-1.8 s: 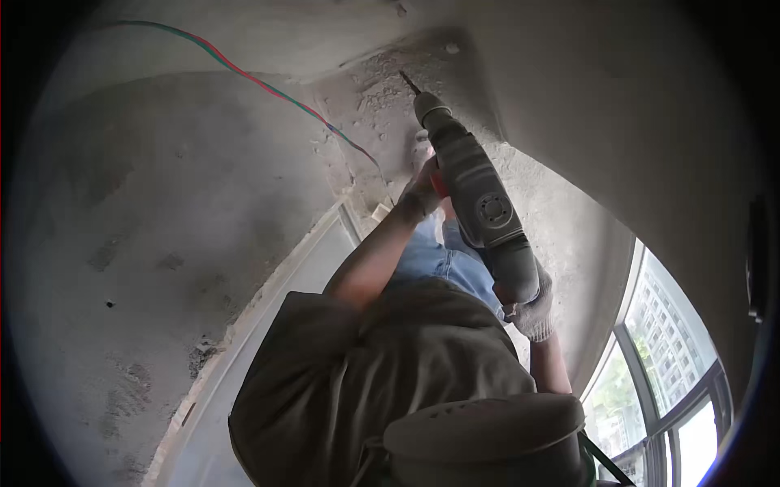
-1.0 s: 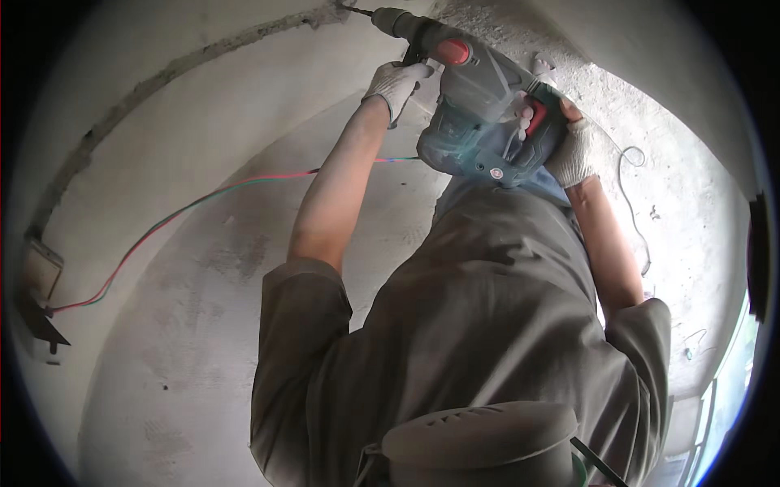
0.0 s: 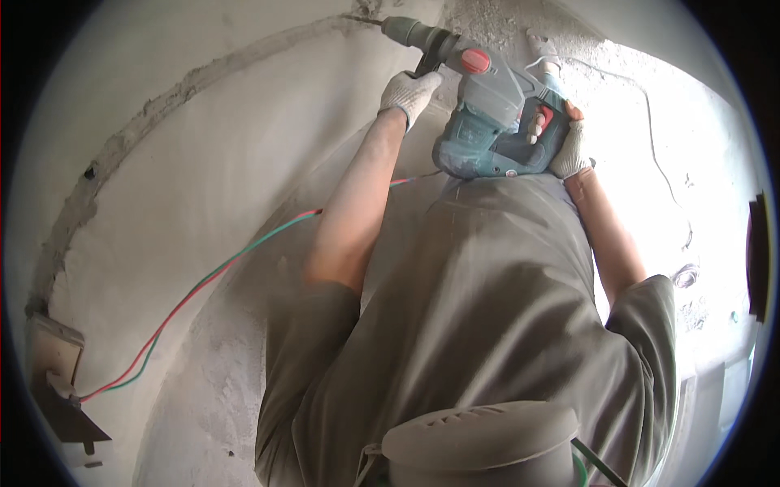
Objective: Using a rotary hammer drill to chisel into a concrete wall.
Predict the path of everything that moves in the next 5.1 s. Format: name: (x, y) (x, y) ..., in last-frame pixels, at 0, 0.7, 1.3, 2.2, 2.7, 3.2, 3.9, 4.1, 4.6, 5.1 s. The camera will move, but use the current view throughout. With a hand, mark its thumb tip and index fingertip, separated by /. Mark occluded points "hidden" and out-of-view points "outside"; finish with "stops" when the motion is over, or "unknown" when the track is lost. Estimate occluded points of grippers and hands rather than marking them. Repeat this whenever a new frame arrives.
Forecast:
grey and teal rotary hammer drill: (490, 99) (491, 110) (487, 102) (489, 102) (505, 104) (495, 109) (490, 115) (489, 102) (493, 97) (492, 103)
left hand: (440, 91)/(425, 103) (438, 92)/(423, 106) (437, 86)/(421, 96) (436, 90)/(431, 99) (442, 85)/(440, 101) (434, 83)/(427, 109) (425, 105)/(409, 111) (426, 103)/(414, 108) (431, 106)/(421, 112) (431, 105)/(424, 107)
right hand: (567, 112)/(540, 119) (562, 112)/(537, 121) (566, 107)/(538, 112) (568, 109)/(546, 108) (573, 120)/(550, 114) (572, 122)/(554, 113) (575, 128)/(560, 120) (571, 123)/(556, 115) (581, 96)/(556, 90) (576, 101)/(552, 89)

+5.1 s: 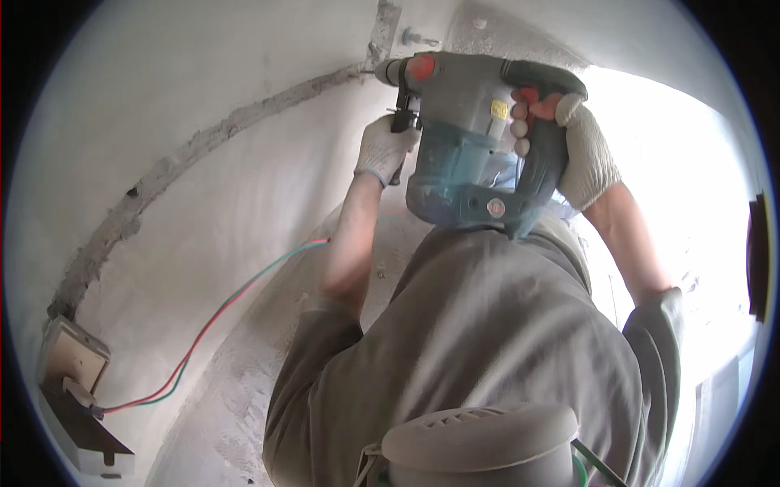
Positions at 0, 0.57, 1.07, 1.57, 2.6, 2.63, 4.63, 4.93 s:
grey and teal rotary hammer drill: (468, 114) (442, 87) (455, 84) (456, 94) (455, 117) (457, 116) (450, 70) (488, 116)
left hand: (416, 124)/(410, 127) (414, 111)/(414, 117) (421, 110)/(424, 112) (429, 103)/(436, 92) (428, 107)/(431, 92) (426, 105)/(432, 92) (424, 70)/(432, 68) (453, 102)/(453, 99)
right hand: (538, 97)/(517, 91) (504, 60)/(486, 66) (500, 43)/(483, 53) (489, 74)/(482, 86) (504, 160)/(494, 143) (501, 158)/(493, 142) (463, 7)/(473, 28) (543, 118)/(533, 108)

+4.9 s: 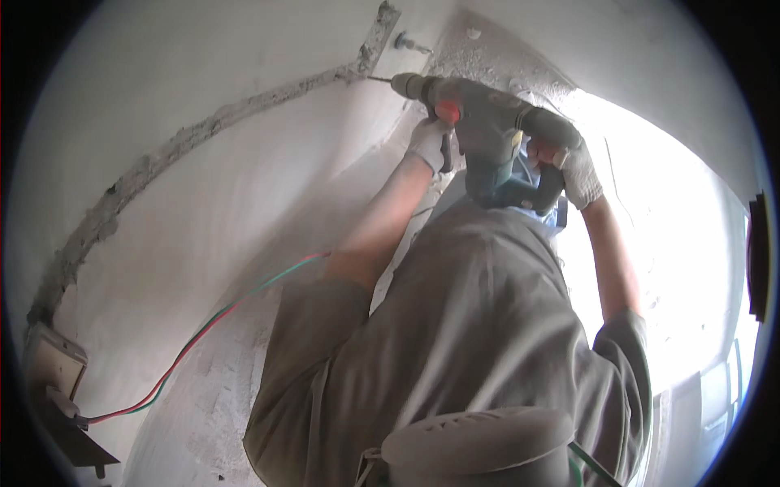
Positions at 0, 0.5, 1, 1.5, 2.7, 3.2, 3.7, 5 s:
grey and teal rotary hammer drill: (490, 127) (487, 133) (488, 139) (484, 139) (438, 131) (449, 133) (426, 128) (437, 135)
left hand: (453, 108)/(454, 105) (445, 115)/(441, 119) (449, 122)/(433, 128) (435, 129)/(429, 127) (429, 112)/(432, 98) (447, 120)/(448, 111) (434, 113)/(437, 106) (436, 124)/(435, 116)
right hand: (547, 137)/(537, 125) (544, 141)/(526, 128) (525, 148)/(520, 151) (520, 155)/(521, 164) (473, 193)/(477, 160) (482, 209)/(487, 162) (447, 204)/(459, 155) (466, 222)/(463, 169)

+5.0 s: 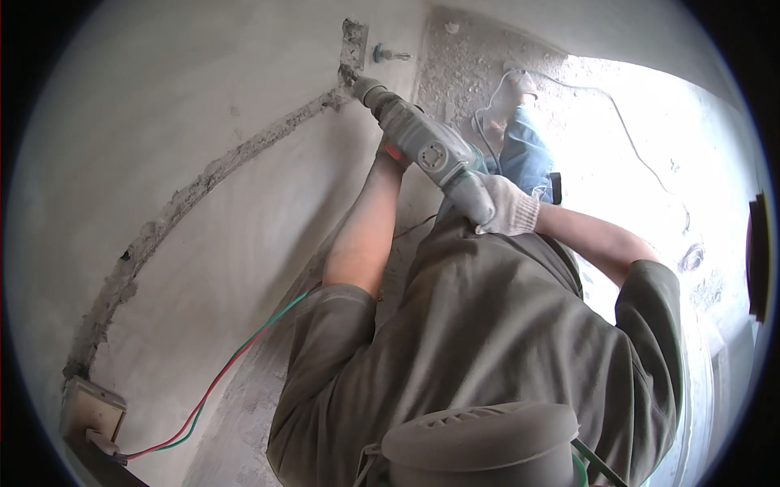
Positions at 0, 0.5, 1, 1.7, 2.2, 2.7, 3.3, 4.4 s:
grey and teal rotary hammer drill: (431, 149) (451, 146) (439, 152) (444, 136) (436, 144) (451, 145) (465, 142) (460, 54)
left hand: (430, 137)/(427, 129) (431, 125)/(432, 111) (430, 136)/(429, 129) (432, 131)/(436, 115) (426, 132)/(429, 123) (387, 110)/(393, 103) (417, 124)/(407, 122) (419, 60)/(426, 49)
right hand: (475, 230)/(461, 177) (487, 220)/(482, 174) (464, 217)/(460, 181) (472, 213)/(466, 176) (469, 216)/(460, 178) (503, 211)/(488, 181) (513, 205)/(502, 188) (517, 47)/(513, 27)

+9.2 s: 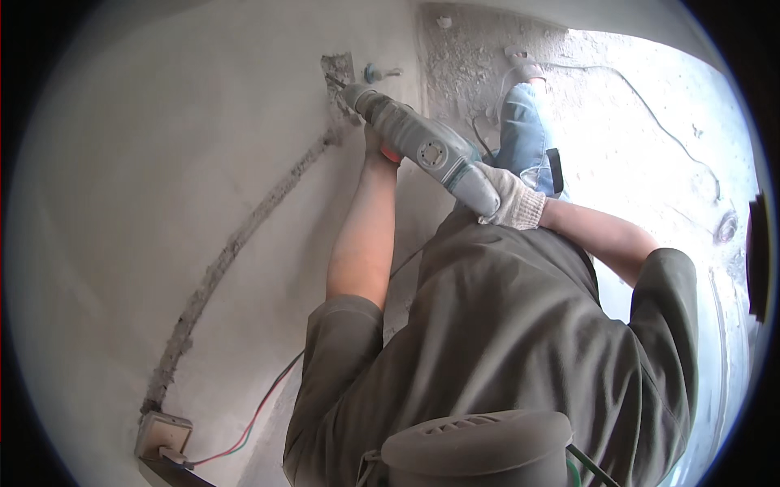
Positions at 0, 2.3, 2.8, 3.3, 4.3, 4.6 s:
grey and teal rotary hammer drill: (427, 149) (445, 140) (443, 140) (441, 137) (424, 84) (449, 109)
left hand: (408, 118)/(401, 114) (382, 94)/(392, 105) (411, 112)/(400, 117) (371, 108)/(389, 103) (365, 66)/(385, 46) (445, 85)/(438, 71)
right hand: (480, 221)/(463, 164) (503, 183)/(493, 166) (499, 180)/(491, 167) (509, 194)/(496, 167) (407, 85)/(414, 73) (523, 173)/(507, 121)

